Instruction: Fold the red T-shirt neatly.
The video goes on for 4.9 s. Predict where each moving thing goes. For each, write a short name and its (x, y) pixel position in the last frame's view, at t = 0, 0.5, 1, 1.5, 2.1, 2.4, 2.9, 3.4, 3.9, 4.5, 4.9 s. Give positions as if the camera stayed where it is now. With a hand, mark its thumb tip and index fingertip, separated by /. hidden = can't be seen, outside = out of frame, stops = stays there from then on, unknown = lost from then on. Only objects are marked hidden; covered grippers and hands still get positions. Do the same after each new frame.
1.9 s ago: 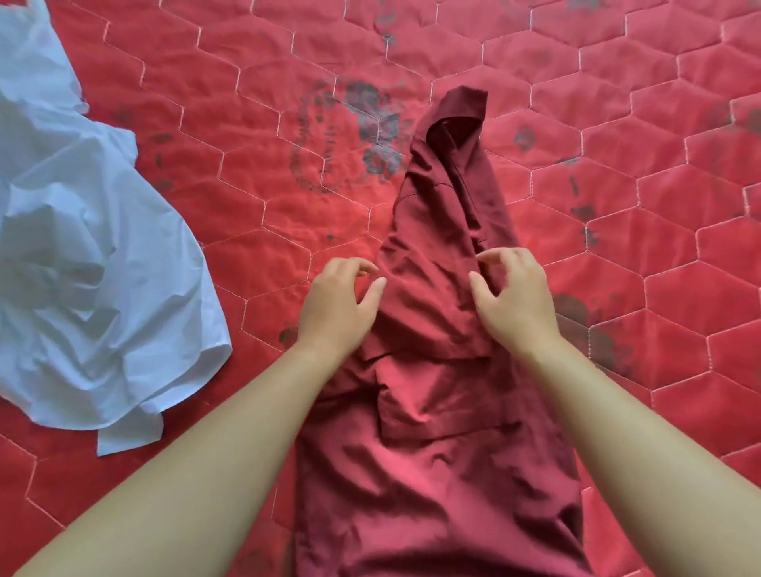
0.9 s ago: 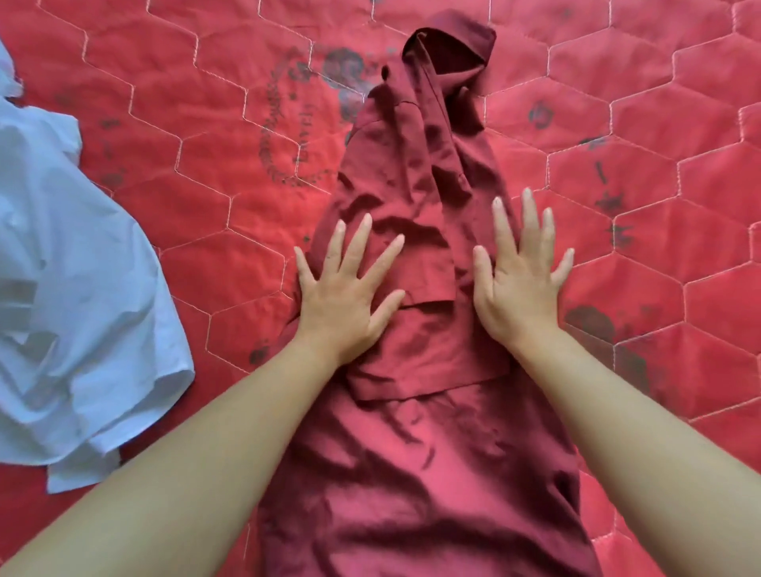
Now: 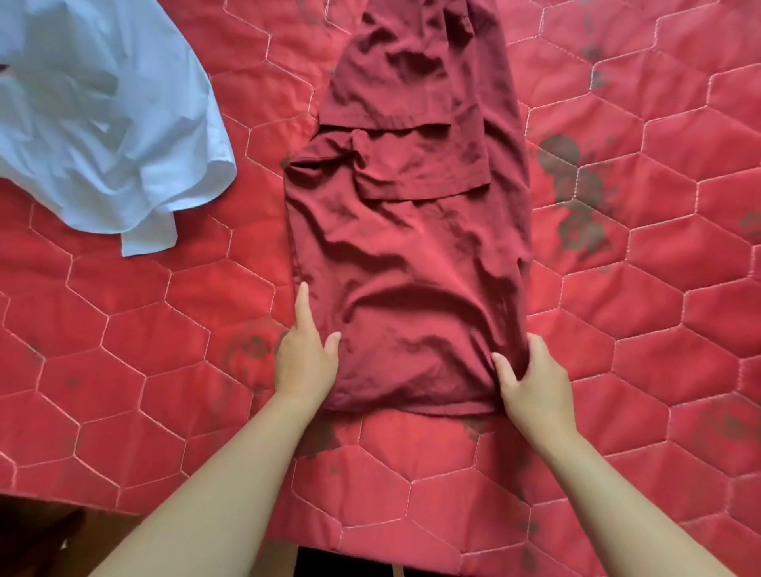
dark red T-shirt: (414, 208) (401, 311) (421, 147) (412, 108) (397, 192) (413, 210) (408, 220) (400, 210) (397, 214) (391, 207) (385, 194)
left hand: (336, 331)/(298, 282) (299, 425)/(272, 363) outside (354, 224)/(366, 208) (320, 311)/(341, 296) (317, 179)/(347, 161) (384, 204)/(388, 167) (319, 189)/(305, 185) (331, 186)/(329, 182) (335, 202)/(321, 194) (364, 179)/(371, 146)
right hand: (497, 356)/(512, 346) (527, 470)/(537, 461) outside (436, 238)/(437, 213) (466, 315)/(463, 307) (488, 191)/(494, 187) (443, 211)/(449, 174) (400, 221)/(405, 178) (391, 169)/(400, 150) (367, 127)/(372, 131) (398, 186)/(411, 156)

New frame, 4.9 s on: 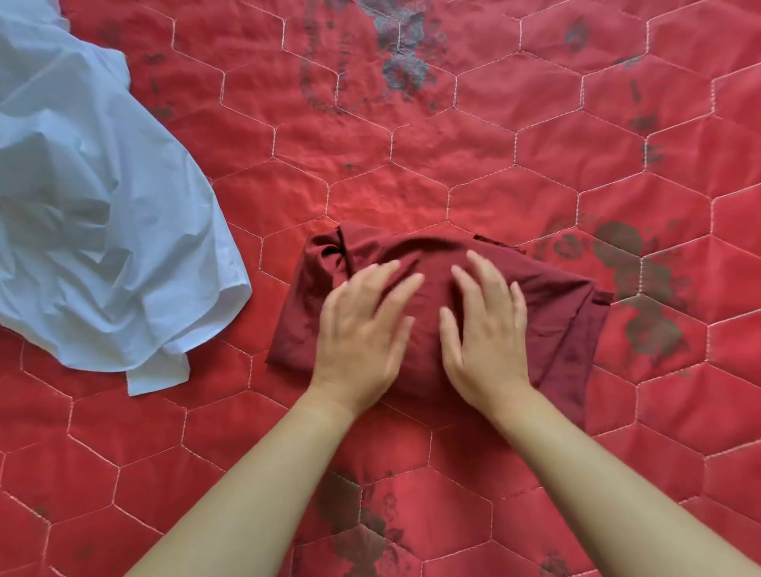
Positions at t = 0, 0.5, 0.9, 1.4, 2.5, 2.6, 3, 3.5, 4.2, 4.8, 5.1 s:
dark red T-shirt: (430, 321) (456, 314) (447, 323) outside outside outside outside outside outside outside outside
left hand: (407, 311)/(411, 269) (390, 284)/(330, 240) (419, 314)/(367, 263) (633, 416)/(547, 313) outside outside outside outside outside outside outside
right hand: (444, 308)/(454, 267) (514, 318)/(575, 292) (462, 312)/(521, 287) (728, 440)/outside outside outside outside outside outside outside outside

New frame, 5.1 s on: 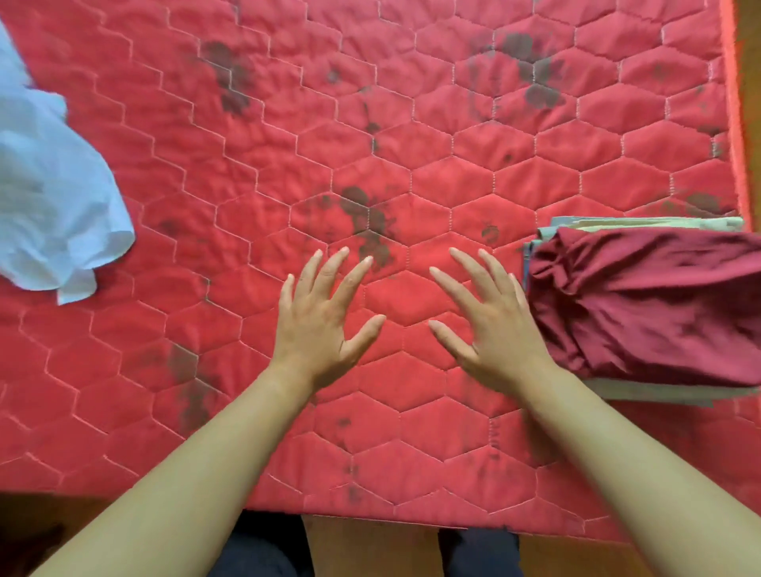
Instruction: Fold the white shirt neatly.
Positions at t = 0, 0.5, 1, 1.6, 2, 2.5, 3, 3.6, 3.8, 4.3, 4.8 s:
white long-sleeved shirt: (50, 196) (50, 196) (27, 186) (51, 192) (78, 212) (111, 258) (80, 277) (142, 271) (164, 271) (57, 274) outside
left hand: (383, 313)/(368, 262) outside/(3, 244) (31, 286)/(32, 262) (27, 242)/(17, 223) (66, 256)/(78, 253) (21, 190)/(8, 169) (29, 251)/(33, 250) (41, 188)/(41, 170) (81, 172)/(85, 153) outside unknown
right hand: (430, 322)/(430, 271) (42, 276)/(48, 237) (85, 266)/(82, 263) (102, 246)/(112, 227) (111, 266)/(109, 259) (95, 220)/(98, 201) (41, 249)/(54, 215) (125, 202)/(145, 180) (150, 203)/(170, 196) (86, 227)/(86, 236) unknown

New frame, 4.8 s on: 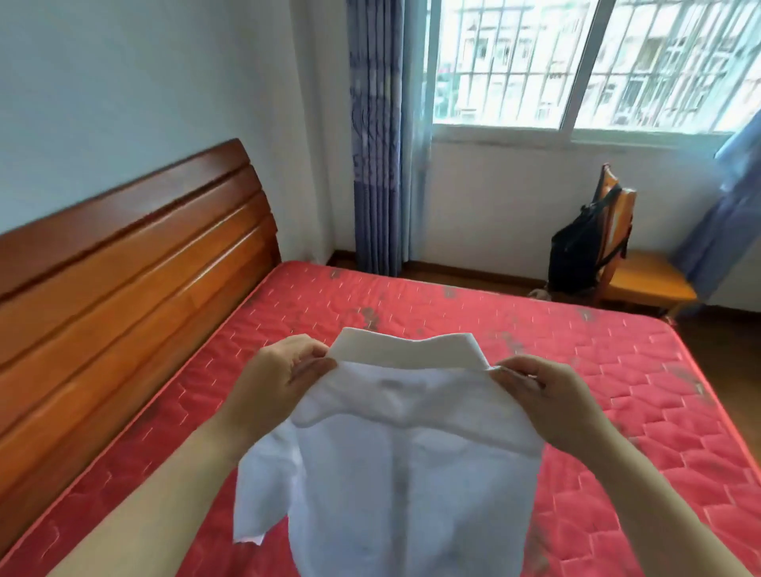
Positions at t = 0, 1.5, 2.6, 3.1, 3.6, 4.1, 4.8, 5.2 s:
white long-sleeved shirt: (404, 464) (504, 481) (577, 538) (650, 564) outside (453, 472) (427, 489) (429, 501)
left hand: (333, 364)/(334, 365) (511, 431)/(507, 414) (535, 511)/(521, 451) (537, 545)/(526, 548) outside/(491, 576) (387, 396)/(384, 386) (397, 540)/(388, 519) (422, 568)/(405, 530)
right hand: (492, 380)/(486, 386) (568, 352)/(558, 342) (754, 361)/outside outside (736, 457)/outside (502, 329)/(517, 309) (478, 554)/(491, 535) outside

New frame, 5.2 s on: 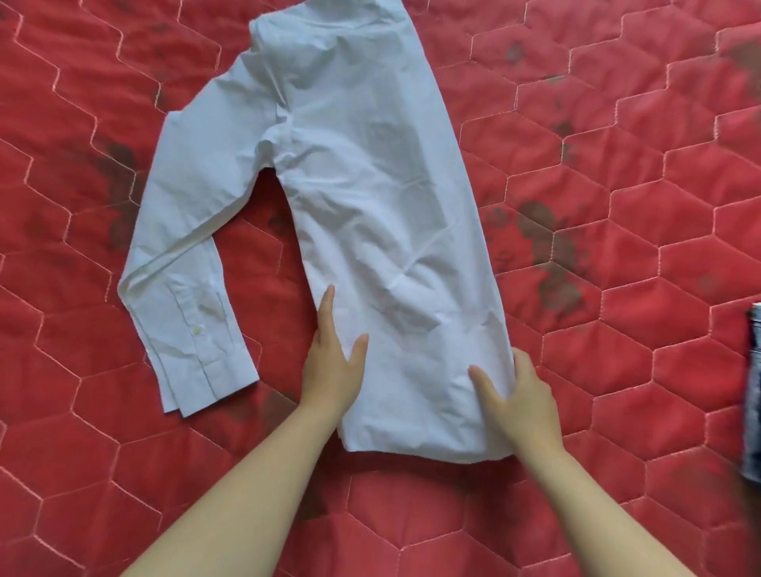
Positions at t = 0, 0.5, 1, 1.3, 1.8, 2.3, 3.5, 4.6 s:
white long-sleeved shirt: (375, 232) (386, 246) (369, 229) (356, 195) (304, 166) (294, 159) (344, 164) (333, 159)
left hand: (362, 335)/(328, 286) (363, 415)/(355, 372) (258, 326)/(244, 296) (171, 281)/(111, 246) (77, 256)/(92, 211) (106, 256)/(95, 226) (161, 236)/(147, 240) (104, 152)/(107, 166)
right hand: (472, 370)/(498, 351) (519, 428)/(532, 417) (338, 339)/(357, 300) (233, 249)/(239, 209) (220, 240)/(228, 204) (154, 241)/(152, 232) (254, 220)/(261, 186) (246, 225)/(260, 192)

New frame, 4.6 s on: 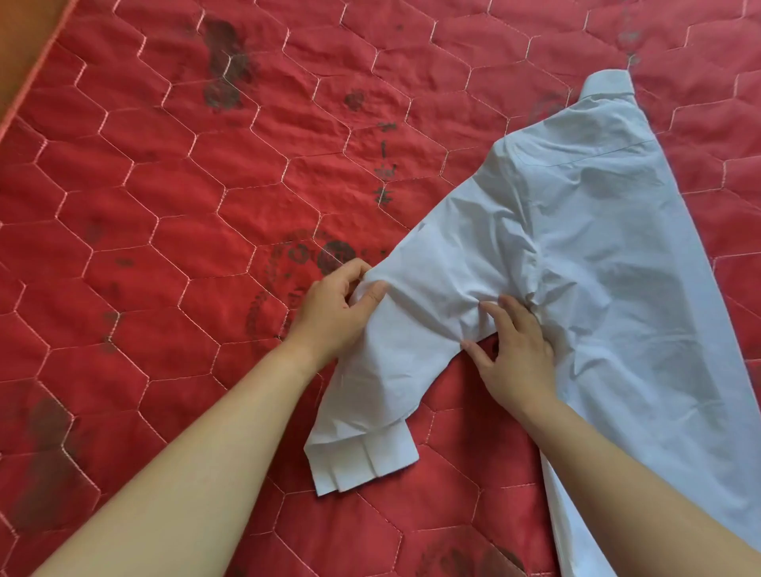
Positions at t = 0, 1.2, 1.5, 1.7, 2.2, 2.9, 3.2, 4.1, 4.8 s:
white long-sleeved shirt: (606, 303) (580, 321) (550, 302) (515, 291) (463, 303) (601, 362) (643, 394) (627, 357) (623, 332)
left hand: (386, 282)/(376, 291) (281, 343)/(284, 297) (273, 344)/(268, 327) (222, 352)/(205, 356) (158, 319)/(148, 340) (292, 355)/(287, 351) outside (539, 243)/(525, 230) (614, 243)/(617, 192)
right hand: (466, 343)/(481, 308) (373, 379)/(395, 341) (354, 370)/(374, 341) (347, 381)/(366, 344) (359, 380)/(375, 337) (491, 412)/(506, 369) outside (715, 404)/(713, 406) (718, 509)/(731, 494)

